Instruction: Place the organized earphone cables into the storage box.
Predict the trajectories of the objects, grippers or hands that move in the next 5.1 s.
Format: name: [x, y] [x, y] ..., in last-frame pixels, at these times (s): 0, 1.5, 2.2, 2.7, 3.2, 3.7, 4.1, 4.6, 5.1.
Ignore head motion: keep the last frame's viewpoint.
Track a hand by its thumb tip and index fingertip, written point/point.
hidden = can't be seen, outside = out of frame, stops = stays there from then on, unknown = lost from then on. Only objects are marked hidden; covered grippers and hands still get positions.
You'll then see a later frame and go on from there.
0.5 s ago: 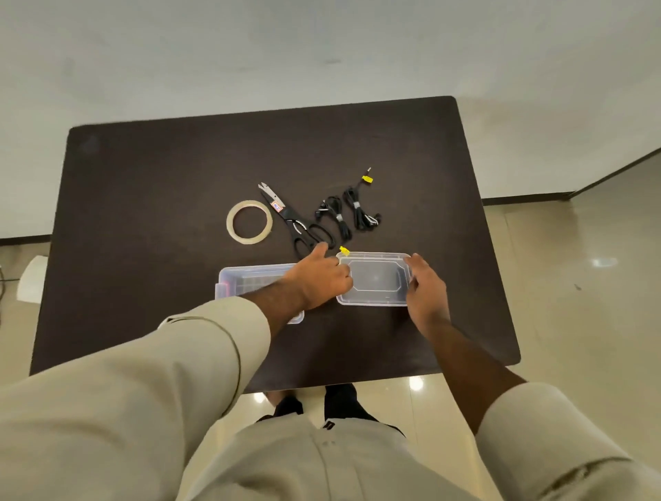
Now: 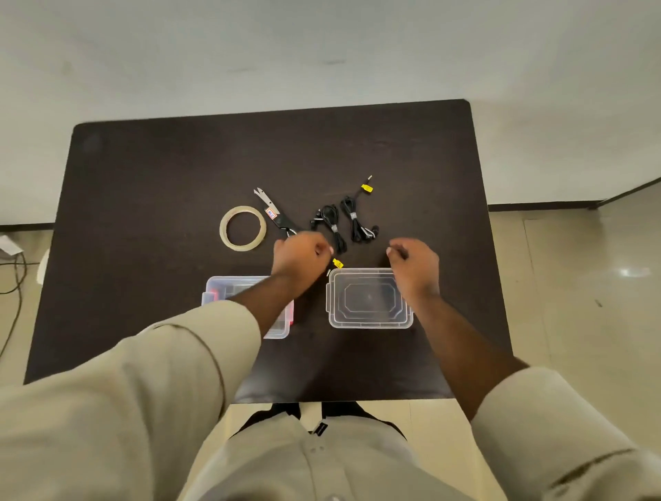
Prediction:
clear plastic lid: [370, 299] [370, 299] [370, 299] [370, 299] [370, 299] [369, 296] [371, 285] [212, 232] [240, 304]
coiled black earphone cable with yellow tag: [332, 225] [260, 313] [261, 318] [261, 318] [261, 318] [261, 318] [261, 318] [261, 318] hidden
coiled black earphone cable with yellow tag: [355, 218] [244, 263] [240, 309] [241, 307] [259, 304] [259, 304] [259, 304] [259, 304] hidden
left hand: [329, 248]/[329, 254] [237, 316]/[240, 311] [196, 302]/[202, 293] [201, 305]/[207, 298] [208, 287]/[208, 282] [260, 275]/[261, 258] [299, 279]/[301, 265] [187, 243]/[202, 233] [208, 299]/[210, 288]
right hand: [394, 249]/[391, 244] [248, 272]/[258, 282] [247, 305]/[261, 309] [260, 308]/[259, 303] [275, 261]/[281, 272] [328, 327]/[337, 290] [335, 311]/[336, 303] [246, 261]/[254, 250] [286, 300]/[282, 308]

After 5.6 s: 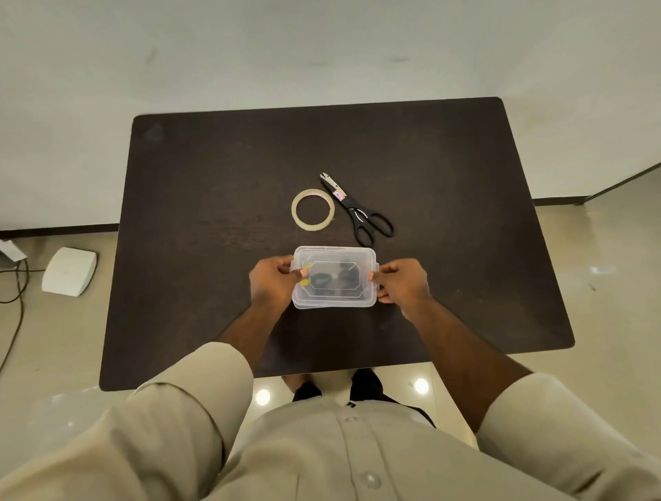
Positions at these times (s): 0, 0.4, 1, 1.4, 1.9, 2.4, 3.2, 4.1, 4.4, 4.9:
clear plastic lid: [335, 274] [332, 272] [335, 277] [334, 278] [335, 279] [378, 204] [472, 103] stops
clear storage box with red latches: [335, 281] [335, 281] [335, 283] [334, 283] [335, 284] [376, 210] [467, 112] stops
black-handled scissors: [352, 209] [352, 209] [352, 209] [352, 209] [352, 209] [352, 209] [352, 209] [355, 209] [356, 213] [371, 208]
left hand: [308, 270]/[300, 260] [305, 272]/[294, 263] [308, 282]/[297, 272] [308, 282]/[296, 278] [303, 280]/[294, 284] [332, 206]/[344, 205] [439, 116]/[442, 114] [331, 221]/[320, 197] [330, 228]/[316, 193] [324, 220]/[318, 218]
right hand: [370, 277]/[377, 281] [367, 276]/[377, 277] [371, 278]/[374, 265] [370, 281]/[369, 266] [379, 270]/[378, 279] [417, 208]/[413, 193] [508, 104]/[504, 109] [373, 208]/[375, 201] [348, 234]/[368, 202] [371, 214]/[383, 206]

